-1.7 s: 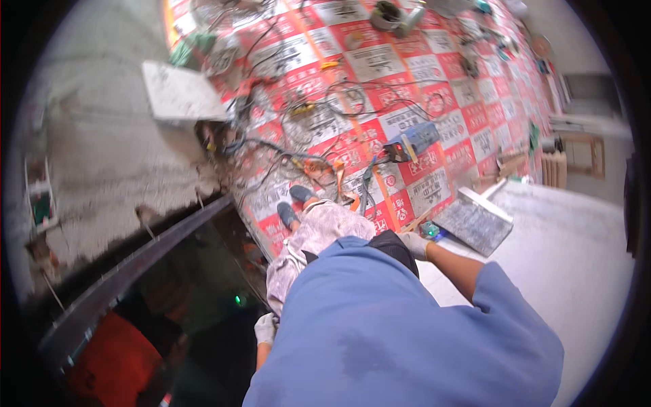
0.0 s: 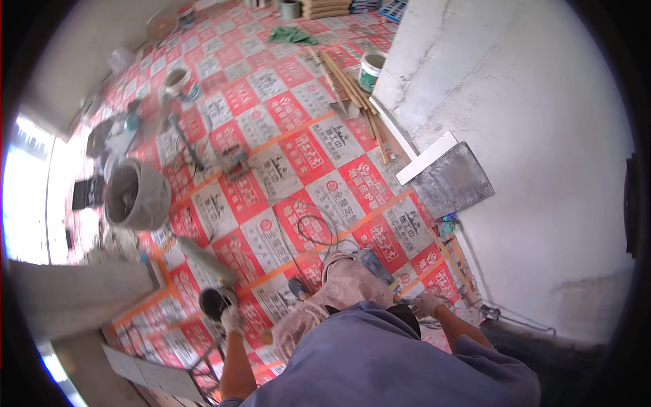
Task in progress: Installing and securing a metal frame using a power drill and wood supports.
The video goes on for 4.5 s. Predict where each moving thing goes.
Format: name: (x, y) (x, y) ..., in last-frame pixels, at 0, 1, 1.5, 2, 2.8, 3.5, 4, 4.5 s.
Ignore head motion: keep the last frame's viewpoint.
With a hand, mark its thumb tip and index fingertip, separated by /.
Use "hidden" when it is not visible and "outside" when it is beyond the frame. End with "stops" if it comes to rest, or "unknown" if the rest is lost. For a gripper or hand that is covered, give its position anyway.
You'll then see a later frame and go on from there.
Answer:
bundle of long wooden battens: (341, 79) (341, 79) (341, 79) (351, 79) (350, 82) (357, 78) (351, 69) (328, 119)
left hand: (232, 305)/(235, 307) (254, 141)/(255, 141) (351, 67)/(351, 70) (355, 87)/(356, 92) (352, 87)/(355, 92) (353, 88)/(355, 94) (351, 71)/(356, 80) (358, 109)/(349, 121)
right hand: (413, 301)/(411, 307) (387, 100)/(394, 107) (371, 95)/(376, 101) (365, 99)/(374, 96) (362, 103)/(371, 103) (361, 87)/(367, 94) (351, 54)/(349, 65) (309, 73)/(292, 97)

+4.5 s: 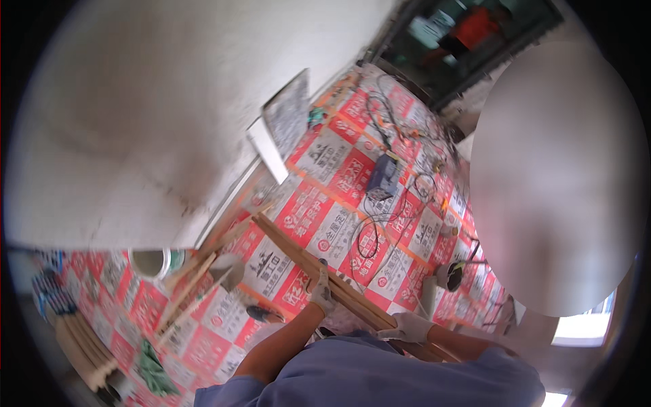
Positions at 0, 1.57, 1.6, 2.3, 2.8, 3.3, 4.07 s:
bundle of long wooden battens: (341, 290) (463, 75) (465, 73) (474, 51) (488, 45) hidden hidden
left hand: (323, 268)/(330, 269) (466, 71)/(465, 77) (468, 69)/(467, 75) (475, 47)/(475, 52) (473, 46)/(474, 59) (420, 53)/(416, 52) (438, 84)/(437, 83)
right hand: (380, 336)/(396, 329) (459, 104)/(462, 114) (460, 98)/(462, 108) (468, 55)/(470, 63) (482, 46)/(482, 52) (425, 96)/(419, 100) (368, 66)/(363, 68)

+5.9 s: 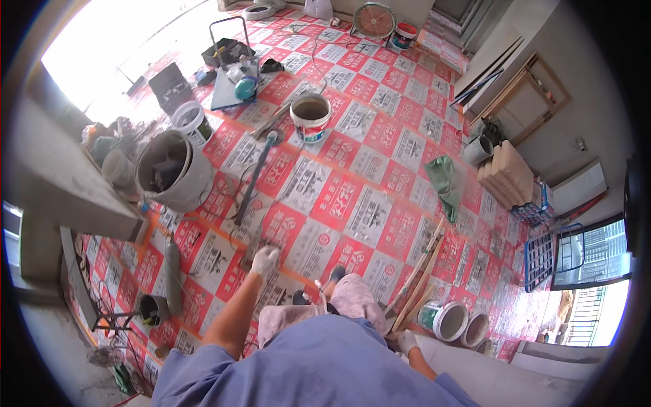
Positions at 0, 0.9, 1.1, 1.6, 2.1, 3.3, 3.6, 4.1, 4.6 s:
small white plastic bag: (236, 74) (236, 74) (236, 74) (236, 74) (236, 74) (237, 60) (233, 51) (231, 37) (241, 21)
left hand: (276, 252)/(276, 253) (313, 131)/(312, 135) (334, 64)/(334, 68) (337, 117)/(337, 125) (288, 34)/(285, 37) (248, 58)/(251, 61) (238, 55)/(241, 57) (238, 32)/(238, 34) (239, 28)/(237, 33)
right hand: (397, 332)/(393, 336) (421, 112)/(420, 116) (426, 111)/(426, 115) (374, 35)/(374, 38) (319, 30)/(320, 32) (248, 60)/(244, 63) (244, 44)/(240, 47) (237, 39)/(236, 41) (247, 17)/(239, 23)

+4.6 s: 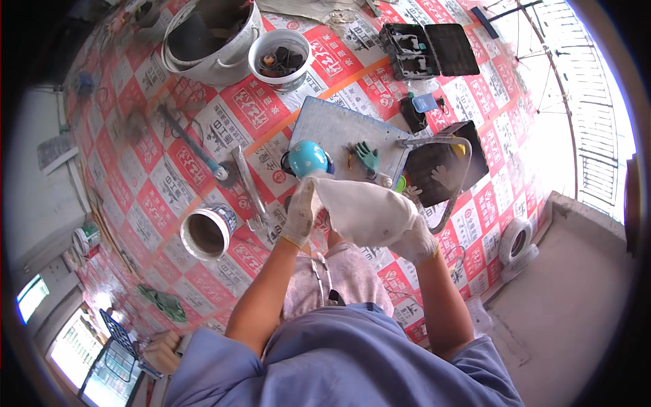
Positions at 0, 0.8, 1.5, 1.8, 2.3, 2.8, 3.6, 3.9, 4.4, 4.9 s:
small white plastic bag: (361, 211) (379, 210) (358, 228) (362, 236) (375, 218) (393, 221) (391, 229) (397, 229) (400, 232) (405, 229)
left hand: (324, 194)/(330, 183) (353, 217)/(356, 197) (368, 221)/(369, 193) (373, 229)/(379, 204) (358, 213)/(370, 190) (365, 223)/(382, 195) (361, 231)/(368, 185) (367, 238)/(373, 190) (359, 253)/(377, 189) (361, 230)/(384, 189)
right hand: (371, 235)/(371, 201) (388, 216)/(393, 202) (370, 260)/(364, 234) (387, 277)/(380, 243) (381, 235)/(380, 219) (399, 230)/(398, 211) (387, 250)/(384, 223) (391, 240)/(393, 217) (409, 235)/(415, 208) (425, 217)/(427, 195)

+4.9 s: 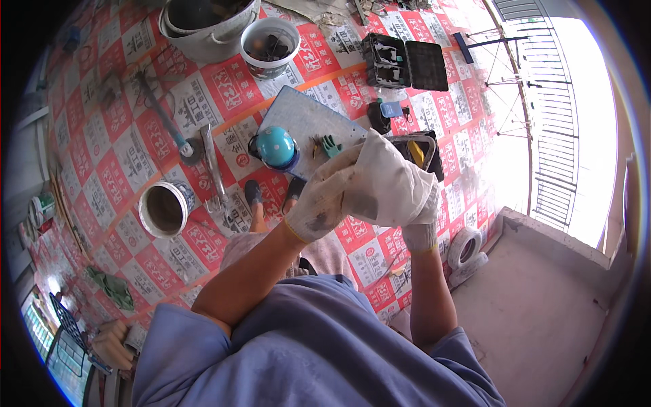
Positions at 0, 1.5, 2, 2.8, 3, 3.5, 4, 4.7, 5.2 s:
small white plastic bag: (388, 184) (394, 176) (385, 180) (374, 176) (355, 153) (303, 137) (303, 137) (303, 137) hidden
left hand: (356, 174)/(373, 146) (363, 165)/(370, 158) (360, 165)/(367, 158) (346, 147)/(350, 145) (324, 143)/(313, 136) (268, 200)/(298, 193) (206, 302)/(212, 286) (135, 349)/(134, 338) (56, 303)/(58, 296)
right hand: (399, 185)/(401, 168) (370, 175)/(379, 153) (373, 176)/(374, 161) (399, 180)/(397, 172) (428, 174)/(418, 175) (295, 206)/(284, 218) (217, 311)/(217, 310) (138, 340)/(140, 336) (52, 302)/(54, 301)

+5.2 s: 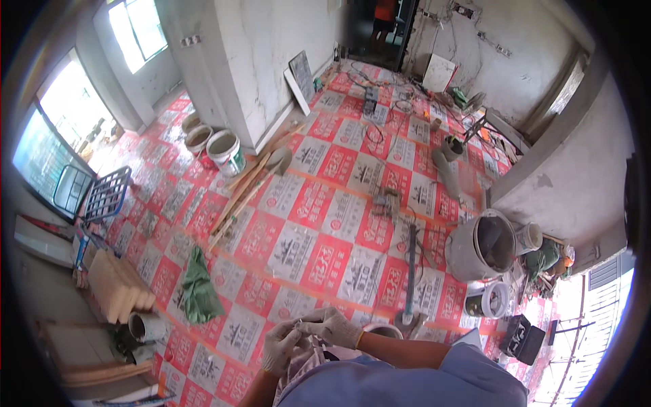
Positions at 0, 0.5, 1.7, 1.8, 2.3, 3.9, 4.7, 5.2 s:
black cordless power drill: hidden hidden (337, 49) (337, 49) (337, 49) (331, 62) (359, 49) (385, 57)
left hand: (300, 330)/(303, 325) (324, 168)/(327, 163) (356, 42)/(357, 45) (354, 38)/(355, 41) (357, 23)/(357, 25) (340, 61)/(334, 61) (364, 44)/(363, 45) (376, 52)/(376, 52)
right hand: (304, 327)/(297, 323) (324, 164)/(322, 166) (355, 41)/(360, 43) (354, 36)/(358, 39) (358, 26)/(358, 27) (379, 51)/(380, 53) (367, 49)/(367, 48) (384, 52)/(383, 52)

